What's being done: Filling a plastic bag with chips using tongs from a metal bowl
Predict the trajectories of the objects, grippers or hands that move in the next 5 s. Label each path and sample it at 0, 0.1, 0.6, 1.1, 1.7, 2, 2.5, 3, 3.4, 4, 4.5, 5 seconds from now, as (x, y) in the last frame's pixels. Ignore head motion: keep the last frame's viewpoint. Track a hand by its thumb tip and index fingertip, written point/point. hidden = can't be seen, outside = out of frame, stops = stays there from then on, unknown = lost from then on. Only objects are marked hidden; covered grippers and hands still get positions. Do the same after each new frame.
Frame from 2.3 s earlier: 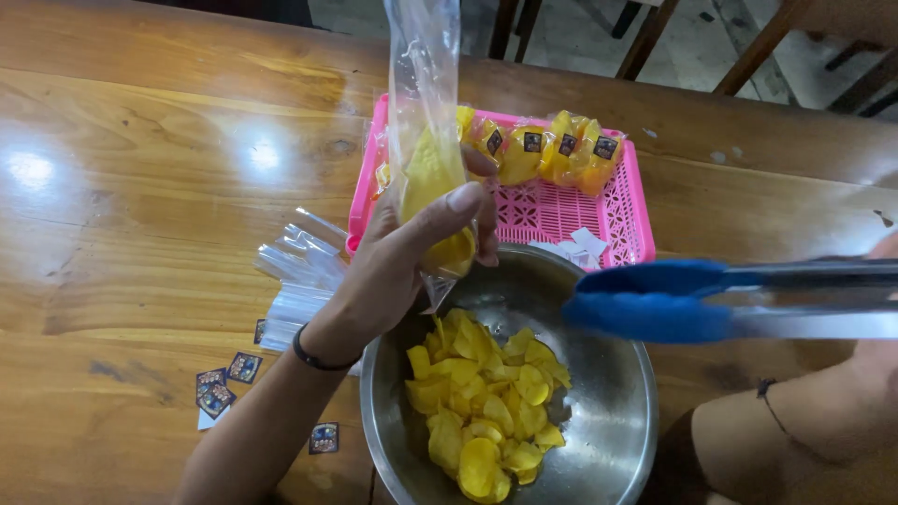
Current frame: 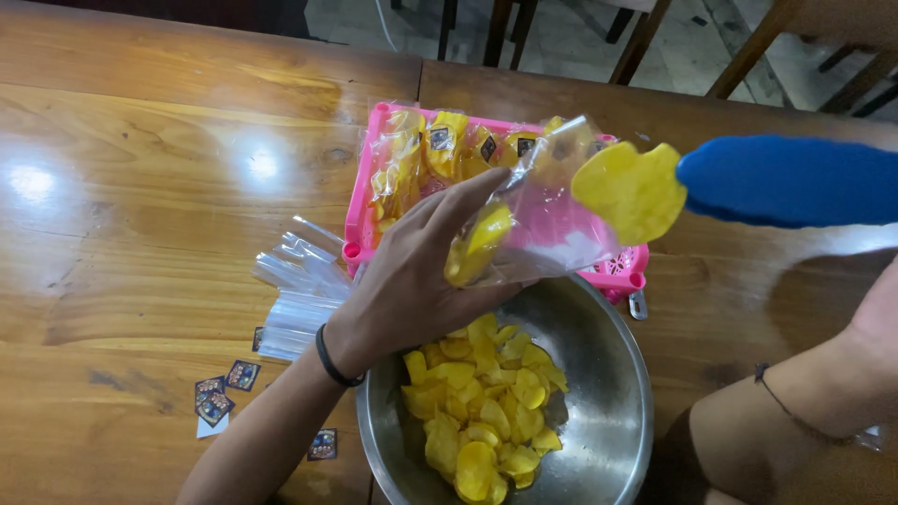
blue-tipped metal tongs: hidden hidden hidden hidden (726, 318) (715, 327) (715, 293) (707, 249) (713, 244) (706, 255) (744, 246) (763, 246)
clear plastic bag with chips: (526, 217) (533, 229) (545, 255) (544, 283) (539, 322) (555, 336) (528, 335) (448, 380) (461, 370) (474, 364) (501, 332) (518, 329)
large yellow chip: hidden hidden hidden hidden (502, 319) (498, 320) (491, 322) (485, 325) (493, 328) hidden hidden hidden
left hand: (523, 284)/(504, 175) (524, 279)/(513, 181) (537, 289)/(534, 201) (538, 315)/(540, 221) (540, 361)/(549, 277) (549, 383)/(570, 294) (563, 382)/(574, 297) (550, 387)/(564, 231) (516, 381)/(526, 220) (453, 431)/(495, 347) (497, 424)/(527, 317) (503, 447)/(540, 387)

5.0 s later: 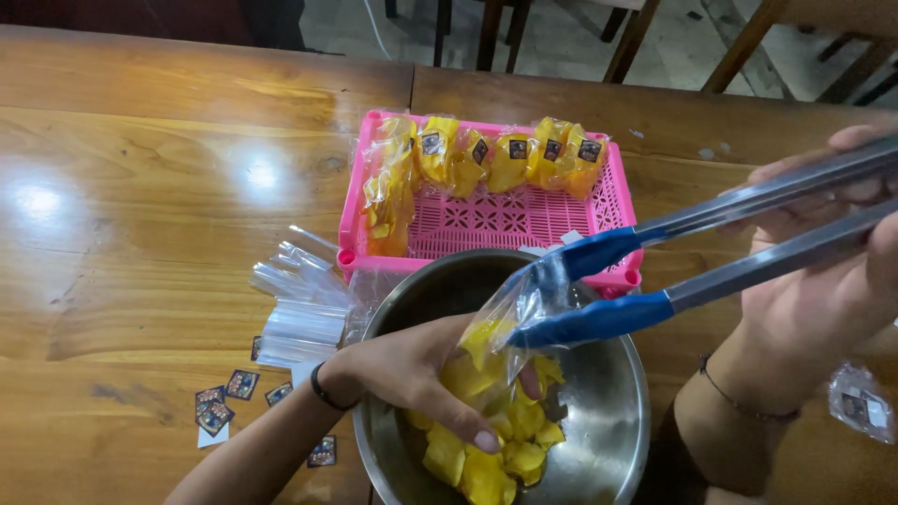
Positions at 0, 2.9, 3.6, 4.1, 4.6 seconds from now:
blue-tipped metal tongs: (744, 238) hidden hidden (596, 212) (631, 207)
clear plastic bag with chips: (502, 330) (512, 301) (501, 285) (424, 214) (440, 220)
left hand: (487, 447)/(526, 387) (499, 386)/(515, 317) (503, 353)/(499, 280) (473, 278)/(445, 234) (480, 286)/(452, 234)

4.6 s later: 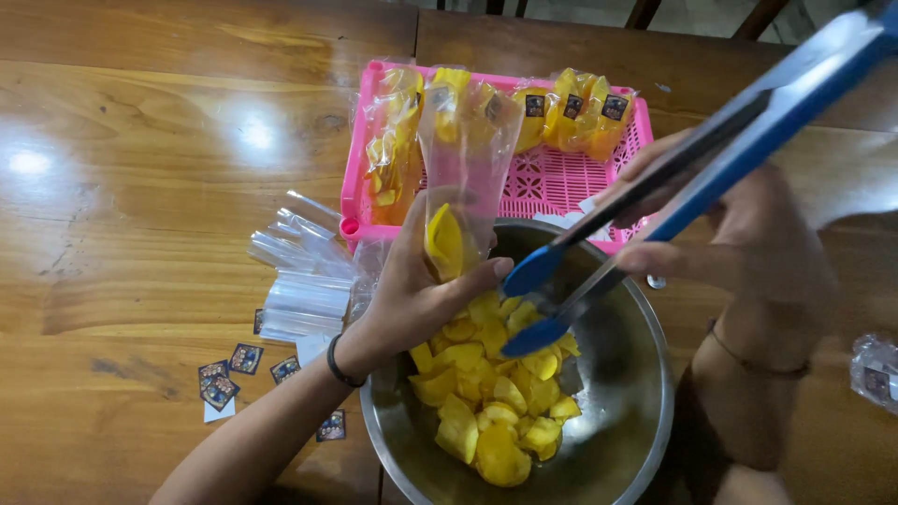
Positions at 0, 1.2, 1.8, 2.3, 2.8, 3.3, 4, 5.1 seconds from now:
blue-tipped metal tongs: (688, 175) (688, 199) (771, 233) (767, 222) (760, 205) (622, 162) (680, 172) (634, 231)
clear plastic bag with chips: (460, 189) (434, 187) (470, 198) (508, 231) (463, 200) (463, 203) (472, 205) (476, 205)
triangular yellow chip: hidden hidden (550, 291) (522, 276) (470, 248) stops
left hand: (505, 266)/(473, 205) (491, 250)/(453, 194) (508, 275)/(482, 219) (522, 307)/(507, 232) (504, 279)/(478, 218) (501, 280)/(476, 226) (504, 279)/(479, 234) (508, 276)/(484, 228)
right hand: (616, 264)/(615, 179) (615, 290)/(612, 209) (883, 197)/(871, 174) unknown

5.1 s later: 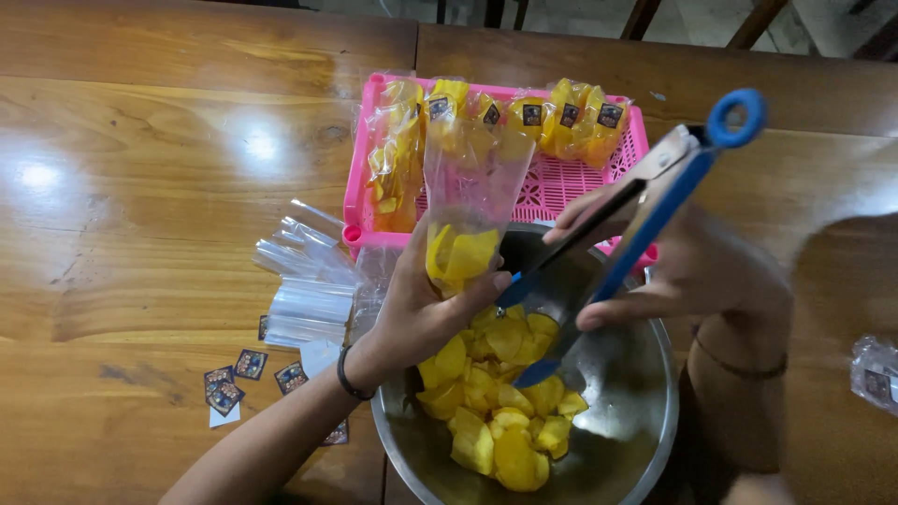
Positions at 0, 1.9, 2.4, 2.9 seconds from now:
blue-tipped metal tongs: (624, 231) hidden hidden (746, 249)
clear plastic bag with chips: (473, 208) (525, 278) (535, 275) (504, 240)
triangular yellow chip: (473, 254) (514, 301) hidden hidden
broad yellow chip: hidden hidden (545, 290) (484, 268)
left hand: (505, 276)/(482, 230) (529, 334)/(526, 260) (530, 342)/(531, 268) (510, 292)/(485, 245)

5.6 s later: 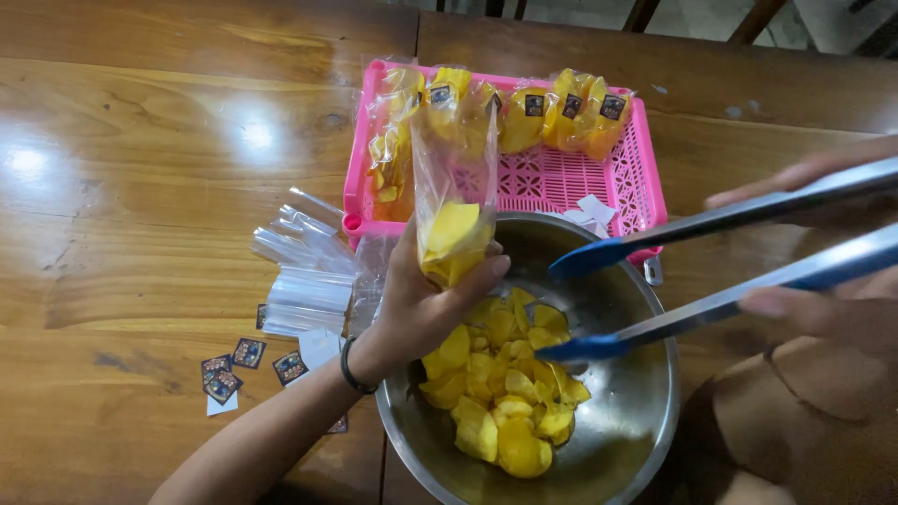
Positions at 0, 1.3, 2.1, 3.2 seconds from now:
blue-tipped metal tongs: (737, 260) (674, 240) (646, 312) (722, 345)
right hand: (713, 304)/(749, 181) (606, 312)/(608, 247) (583, 397)/(552, 294) (698, 385)/(721, 312)

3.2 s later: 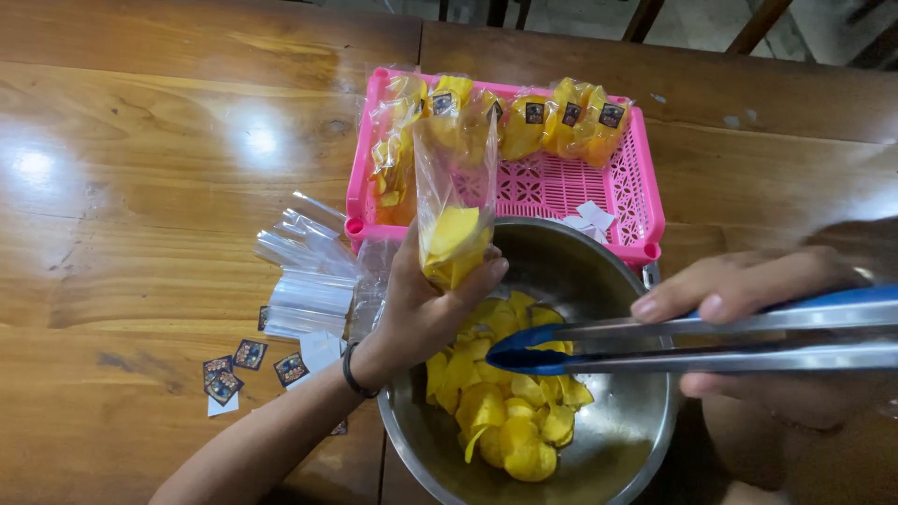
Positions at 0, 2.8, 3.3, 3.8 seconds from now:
clear plastic bag with chips: (456, 203) (506, 232) (493, 226) (492, 229)
broad yellow chip: (455, 231) (502, 247) (483, 240) (489, 242)
left hand: (499, 267)/(478, 236) (527, 285)/(513, 233) (512, 273)/(489, 216) (519, 283)/(496, 241)

